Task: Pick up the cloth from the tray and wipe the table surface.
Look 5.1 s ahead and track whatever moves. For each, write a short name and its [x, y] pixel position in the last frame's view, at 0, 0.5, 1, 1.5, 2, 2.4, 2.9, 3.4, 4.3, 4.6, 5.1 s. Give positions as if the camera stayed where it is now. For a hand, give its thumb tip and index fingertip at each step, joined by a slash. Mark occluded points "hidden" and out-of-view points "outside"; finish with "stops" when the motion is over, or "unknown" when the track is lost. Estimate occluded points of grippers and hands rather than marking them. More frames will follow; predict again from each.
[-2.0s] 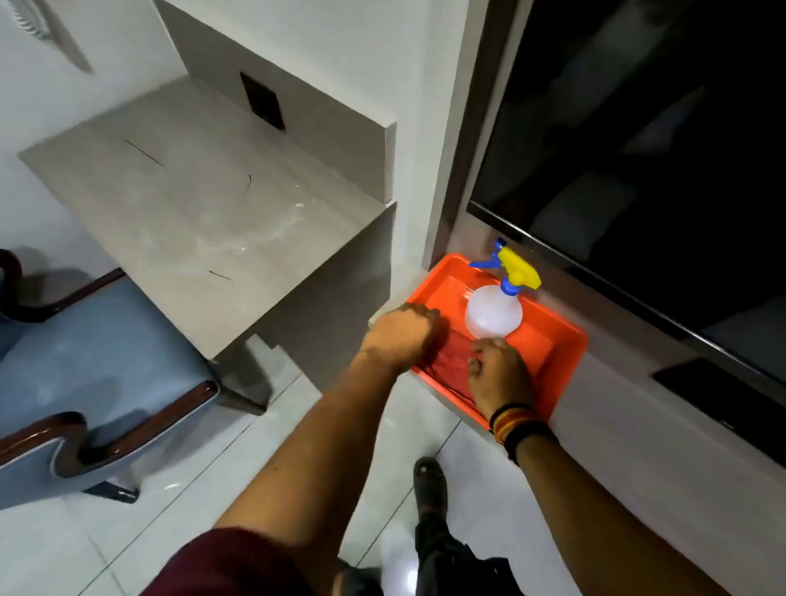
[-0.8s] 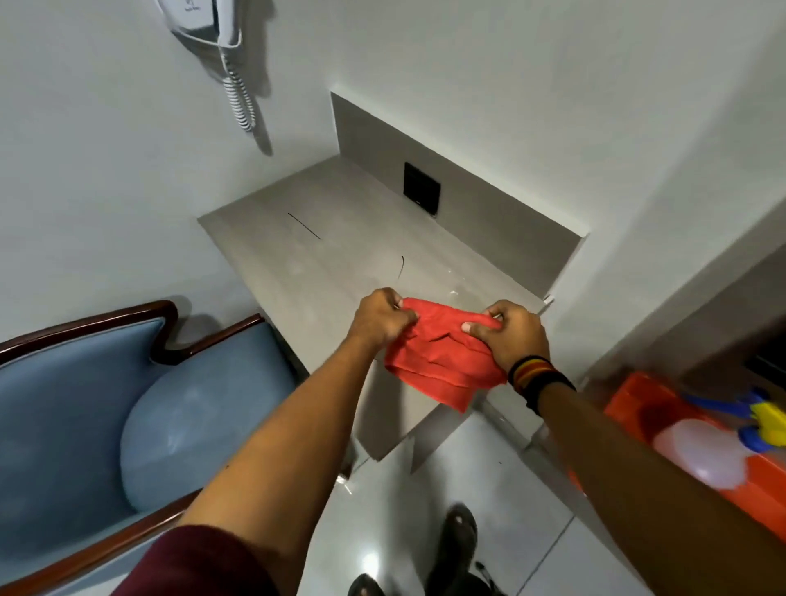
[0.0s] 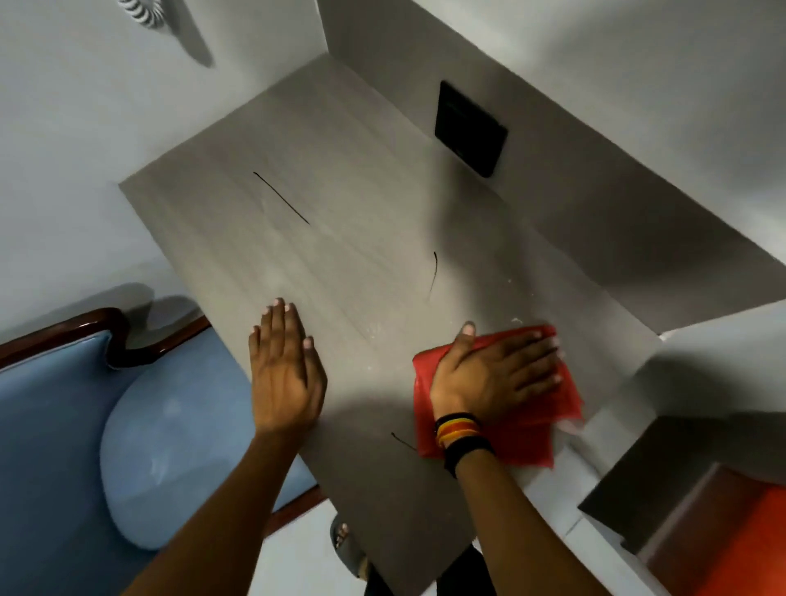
red cloth: [501, 396] [452, 350] [465, 335] [454, 286] [500, 320] [402, 267] [354, 154] [283, 194] [314, 206] [300, 188] [323, 199]
left hand: [304, 343]/[285, 307] [332, 326]/[319, 291] [332, 325]/[319, 289] [333, 327]/[319, 290] [334, 323]/[321, 288] [333, 327]/[320, 289] [333, 329]/[323, 291] [332, 333]/[320, 293] [336, 338]/[324, 295] stops
right hand: [472, 326]/[533, 337] [412, 335]/[428, 290] [424, 319]/[428, 279] [415, 277]/[425, 238] [454, 290]/[495, 266] [366, 263]/[366, 228] [312, 153]/[314, 123] [245, 197]/[235, 169] [278, 209]/[268, 186] [265, 193]/[256, 170] [291, 206]/[281, 182]

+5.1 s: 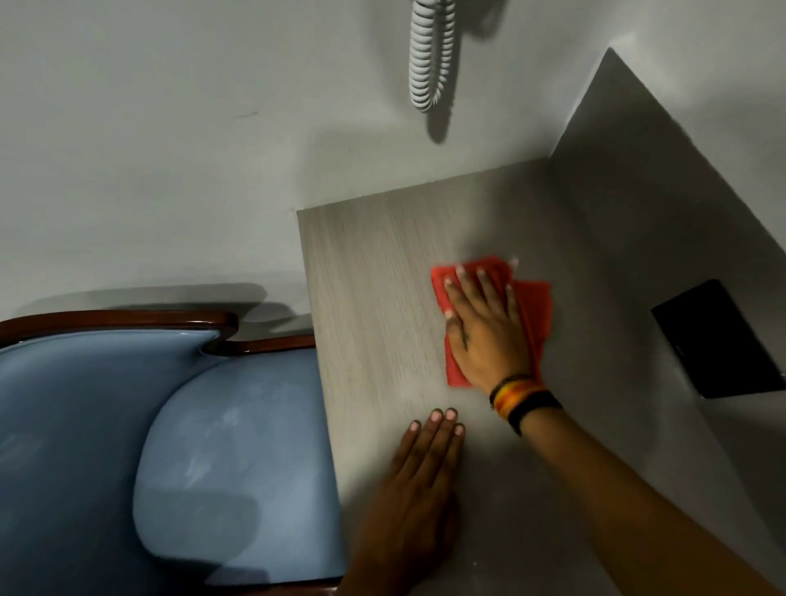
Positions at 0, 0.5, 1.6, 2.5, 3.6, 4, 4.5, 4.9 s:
red cloth: [493, 323] [507, 368] [492, 258] [423, 298] [479, 587] [473, 548] [481, 530] outside
left hand: [451, 490]/[457, 429] [453, 492]/[459, 430] [453, 485]/[461, 436] [433, 278]/[405, 246] [499, 589]/[465, 521] [494, 553]/[458, 489] [496, 534]/[465, 473] outside
right hand: [456, 316]/[454, 282] [468, 361]/[463, 324] [457, 250]/[457, 222] [482, 298]/[497, 266] [484, 308]/[494, 272] [554, 497]/[565, 446] [573, 567]/[573, 511] [572, 570]/[573, 517]

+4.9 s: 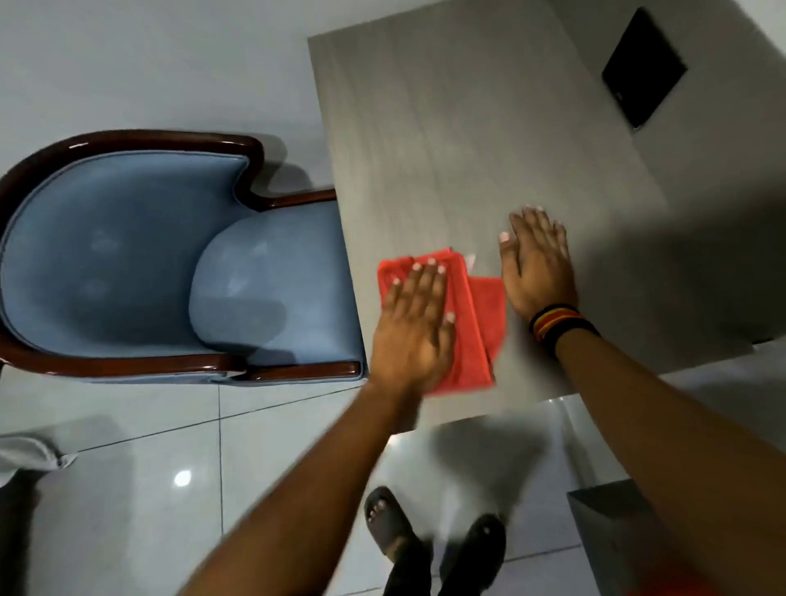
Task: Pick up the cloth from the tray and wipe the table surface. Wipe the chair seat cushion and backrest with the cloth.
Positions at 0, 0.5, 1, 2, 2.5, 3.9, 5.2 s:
red cloth: [442, 322] [387, 233] [381, 85] [361, 223] [275, 285] [285, 275] [267, 320]
left hand: [443, 311]/[433, 267] [387, 225]/[373, 190] [386, 80]/[374, 52] [326, 202]/[323, 201] [245, 264]/[251, 264] [212, 262]/[207, 244] [277, 301]/[250, 300]
right hand: [512, 239]/[519, 218] [501, 246]/[515, 218] [502, 245]/[516, 214] [346, 254]/[350, 222] [268, 299]/[273, 274] [272, 280]/[276, 262] [289, 246]/[304, 228]

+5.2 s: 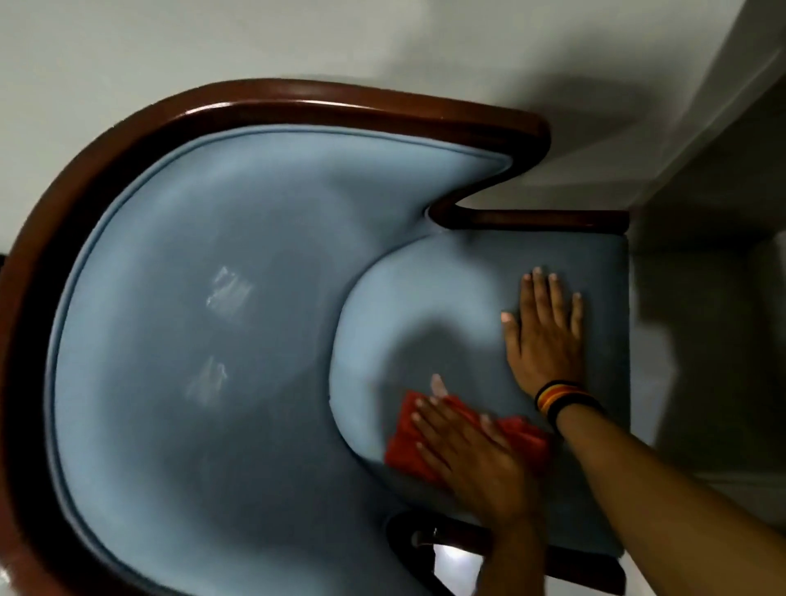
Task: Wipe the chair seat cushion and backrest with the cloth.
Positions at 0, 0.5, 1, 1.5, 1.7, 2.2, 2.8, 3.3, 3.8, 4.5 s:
red cloth: [461, 442] [434, 414] [403, 418] outside outside [237, 472] [223, 502] [279, 194] [295, 423] [227, 290]
left hand: [477, 408]/[428, 391] [453, 381]/[419, 348] [387, 400]/[376, 369] [89, 437]/[90, 407] [60, 445]/[117, 421] [64, 437]/[112, 423] [65, 442]/[118, 421] [72, 442]/[129, 421] [62, 447]/[123, 426] [190, 327]/[200, 293]
right hand: [510, 313]/[534, 279] [509, 330]/[527, 291] [437, 450]/[419, 414] outside/[218, 496] [221, 528]/[255, 475] [236, 462]/[258, 443] [217, 477]/[231, 417] [290, 172]/[342, 194] [296, 387]/[312, 401] [249, 282]/[249, 268]

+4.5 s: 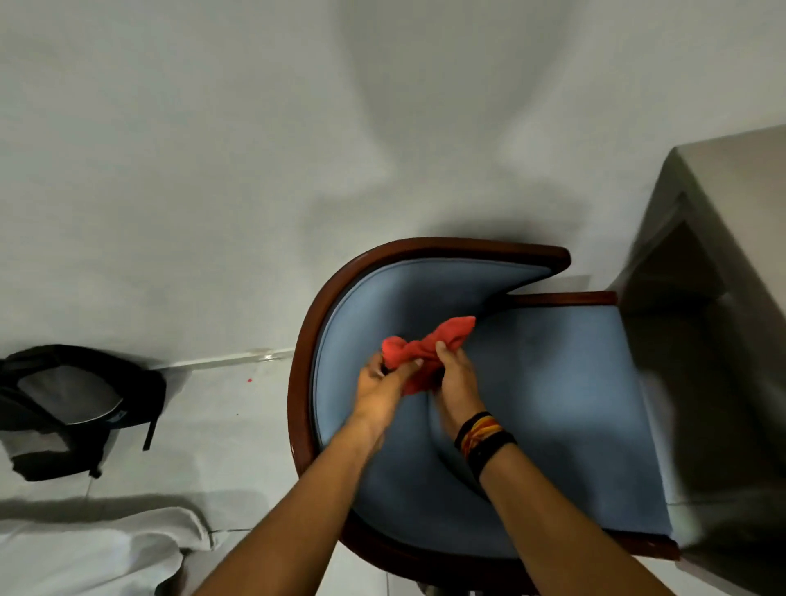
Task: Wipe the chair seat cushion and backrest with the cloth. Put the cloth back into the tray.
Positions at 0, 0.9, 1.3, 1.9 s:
red cloth: [426, 351] outside hidden hidden
left hand: [423, 370]/[413, 354] outside unknown
right hand: [434, 347]/[426, 340] outside unknown

